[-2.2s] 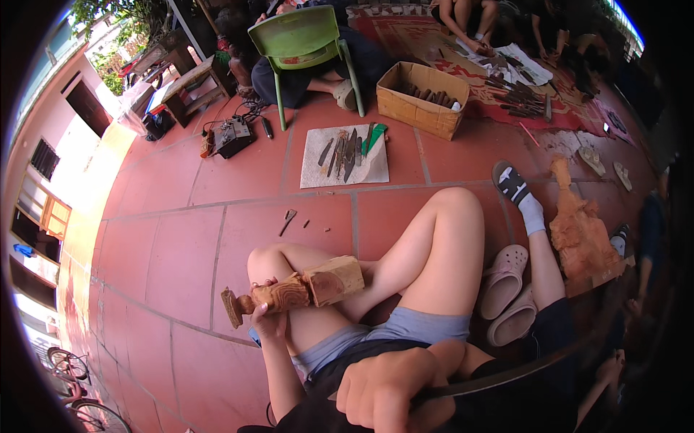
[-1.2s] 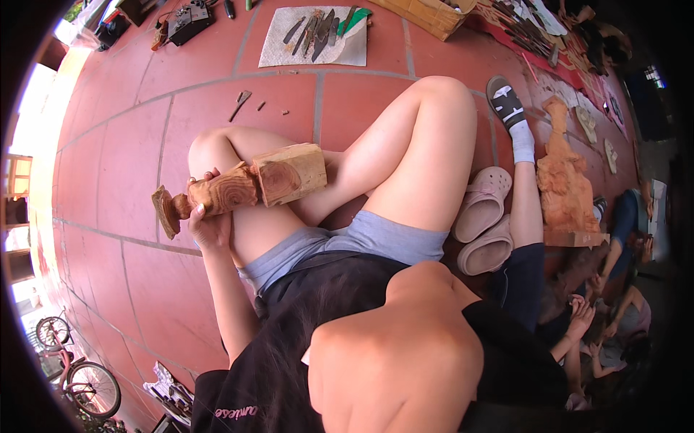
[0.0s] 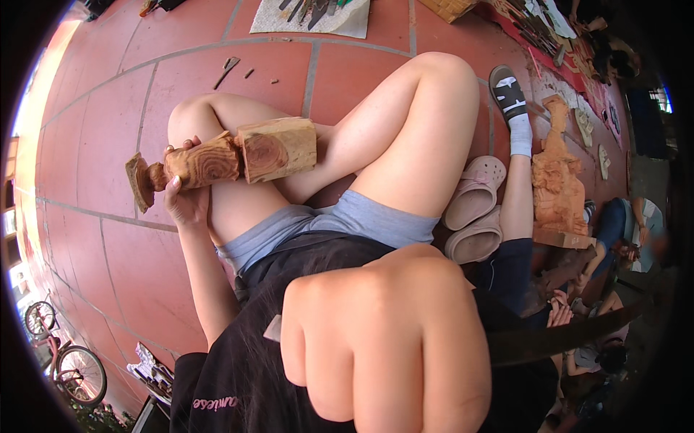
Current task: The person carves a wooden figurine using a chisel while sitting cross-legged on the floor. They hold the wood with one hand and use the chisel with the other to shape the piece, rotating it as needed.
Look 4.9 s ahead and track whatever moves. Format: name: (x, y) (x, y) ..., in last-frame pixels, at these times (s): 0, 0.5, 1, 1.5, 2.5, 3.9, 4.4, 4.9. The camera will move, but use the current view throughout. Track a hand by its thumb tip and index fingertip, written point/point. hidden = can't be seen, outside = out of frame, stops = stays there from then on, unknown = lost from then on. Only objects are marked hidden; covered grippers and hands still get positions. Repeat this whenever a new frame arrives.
carved wooden figurine: (221, 159) (230, 143) (227, 98) (225, 93) (226, 92) (227, 88) (225, 86) (225, 97)
long flat metal chisel: (504, 346) (401, 151) (300, 86) (286, 109) (294, 124) (292, 114) (288, 87) (278, 103)
left hand: (177, 179)/(172, 144) (195, 160)/(181, 118) (199, 89)/(210, 78) (175, 91)/(212, 78) (177, 86)/(214, 81) (187, 93)/(229, 85) (190, 95)/(221, 82) (179, 106)/(216, 86)
right hand: (472, 429)/(436, 403) (517, 140)/(308, 180) (262, 88)/(265, 81) (254, 108)/(256, 97) (261, 112)/(260, 104) (261, 102)/(261, 99) (253, 84)/(253, 81) (247, 92)/(244, 89)

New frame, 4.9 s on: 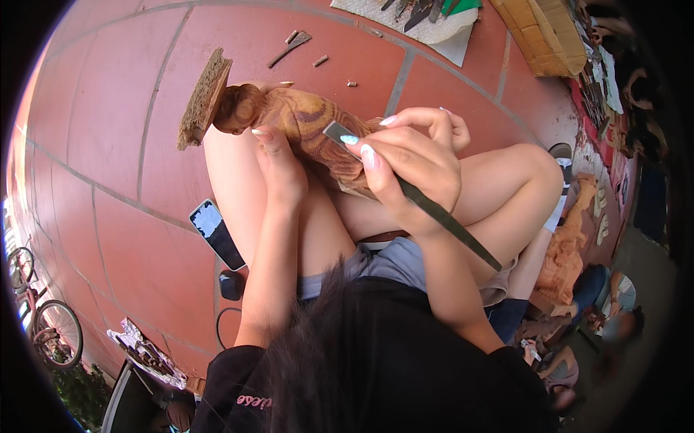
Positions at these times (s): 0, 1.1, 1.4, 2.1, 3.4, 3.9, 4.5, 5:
carved wooden figurine: (310, 123) (316, 136) (318, 139) (322, 138) (330, 132) (328, 125) (320, 121) (334, 120)
long flat metal chisel: (410, 193) (418, 210) (419, 209) (420, 228) (415, 234) (408, 216) (414, 209) (413, 217)
left hand: (245, 136)/(285, 88) (272, 115)/(290, 84) (269, 116)/(286, 86) (274, 113)/(293, 86) (294, 97)/(290, 85) (297, 92)/(303, 87) (262, 100)/(291, 83) (316, 102)/(313, 92)
right hand: (363, 149)/(358, 142) (373, 180)/(370, 174) (374, 181)/(372, 176) (377, 191)/(374, 187) (374, 197)/(376, 188) (368, 176)/(365, 161) (371, 178)/(369, 167) (375, 182)/(373, 171)

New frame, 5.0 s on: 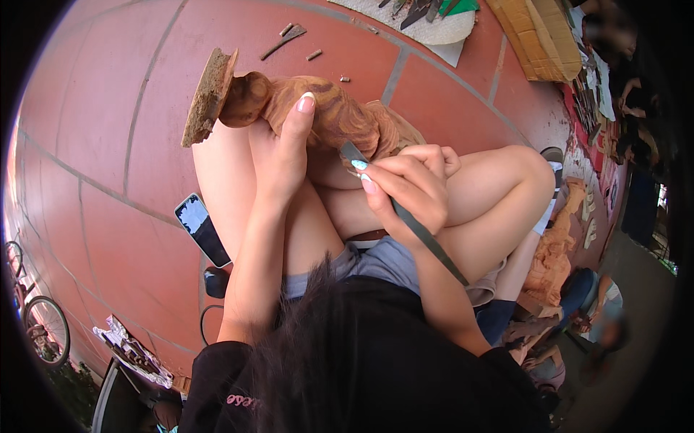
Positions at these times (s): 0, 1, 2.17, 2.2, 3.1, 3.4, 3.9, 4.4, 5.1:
carved wooden figurine: (321, 114) (326, 111) (325, 114) (325, 115) (330, 135) (348, 151) (373, 165) (386, 174) (386, 172)
long flat metal chisel: (402, 214) (401, 200) (408, 193) (407, 190) (444, 204) (439, 232) (439, 249) (434, 256) (439, 248)
left hand: (303, 94)/(300, 85) (321, 97)/(314, 89) (320, 94)/(310, 90) (320, 94)/(310, 90) (246, 125)/(273, 103) (315, 205)/(285, 129) (356, 229)/(309, 142) (383, 244)/(334, 158) (382, 238)/(335, 152)
right hand: (363, 178)/(361, 166) (359, 165)/(359, 151) (368, 166)/(365, 152) (368, 165)/(365, 152) (417, 177)/(413, 154) (404, 190)/(413, 170) (414, 199)/(423, 175) (416, 205)/(428, 182) (416, 208)/(433, 183)

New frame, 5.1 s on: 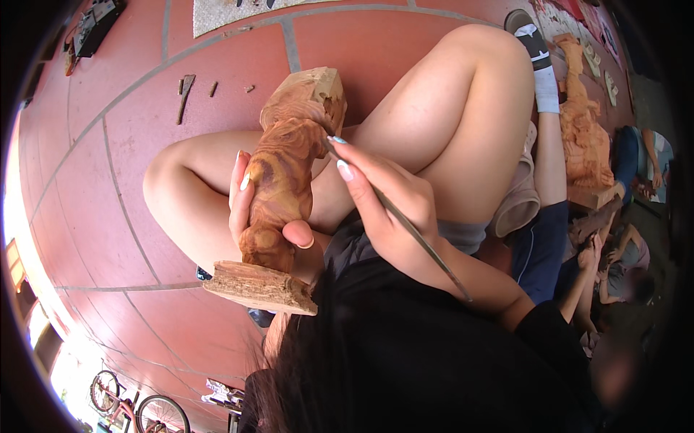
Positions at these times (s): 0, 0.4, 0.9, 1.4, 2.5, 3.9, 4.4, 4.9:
carved wooden figurine: (284, 168) (279, 170) (271, 162) (268, 164) (260, 167) (303, 171) (306, 169) (308, 166)
long flat metal chisel: (393, 212) (362, 234) (361, 277) (357, 242) (359, 243) (402, 285) (419, 246) (439, 219)
left hand: (306, 239)/(236, 179) (293, 233)/(229, 175) (256, 205)/(228, 172) (239, 225)/(213, 176) (232, 232)/(212, 178) (331, 228)/(255, 175) (341, 229)/(264, 172) (358, 216)/(304, 174)
right hand: (342, 182)/(343, 145) (329, 184)/(323, 151) (317, 217)/(307, 180) (315, 195)/(309, 158) (311, 201)/(298, 165) (345, 251)/(343, 214) (347, 228)/(345, 196) (370, 192)/(364, 161)

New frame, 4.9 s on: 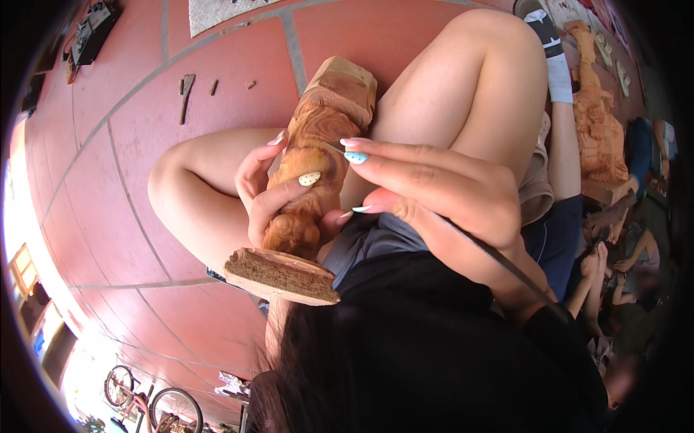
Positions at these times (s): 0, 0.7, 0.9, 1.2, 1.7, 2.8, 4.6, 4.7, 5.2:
carved wooden figurine: (312, 160) (351, 151) (347, 150) (347, 161) (355, 161) stops
long flat metal chisel: (447, 222) (472, 133) (468, 146) (453, 170) (446, 185) (443, 205) (442, 171) (446, 181) (453, 205)
left hand: (364, 213)/(308, 169) (374, 217)/(381, 200) (361, 213)/(368, 190) (373, 207)/(304, 160) (379, 213)/(314, 149) (375, 209)/(317, 148) (352, 197)/(321, 143) stops
right hand: (375, 190)/(369, 159) (419, 130)/(407, 102) (410, 142)/(395, 116) (384, 149)/(382, 129) (392, 166)/(386, 150) (397, 176)/(391, 164) (392, 157)/(388, 148) (392, 163)/(386, 154) (407, 191)/(400, 183)

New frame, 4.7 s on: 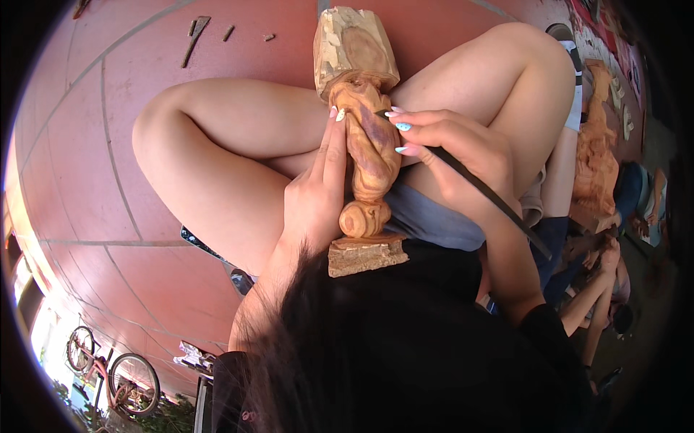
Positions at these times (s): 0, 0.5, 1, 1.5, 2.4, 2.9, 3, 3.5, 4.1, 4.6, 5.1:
long flat metal chisel: (466, 173) (470, 198) (472, 192) (471, 184) (494, 184) (454, 208) (477, 208) (468, 190) (483, 182) (467, 188) (478, 147)
left hand: (350, 176)/(331, 112) (354, 177)/(330, 116) (353, 174)/(327, 112) (353, 178)/(326, 116) (351, 172)/(339, 111) (348, 170)/(361, 116) stops
right hand: (412, 145)/(410, 134) (422, 177)/(420, 167) (422, 172)/(420, 163) (421, 160)/(418, 153) (425, 167)/(418, 157) (420, 163)/(416, 155) (423, 165)/(420, 156) (419, 155)/(414, 145) (432, 160)/(431, 151) (418, 152)/(417, 143) (418, 115)/(417, 102)

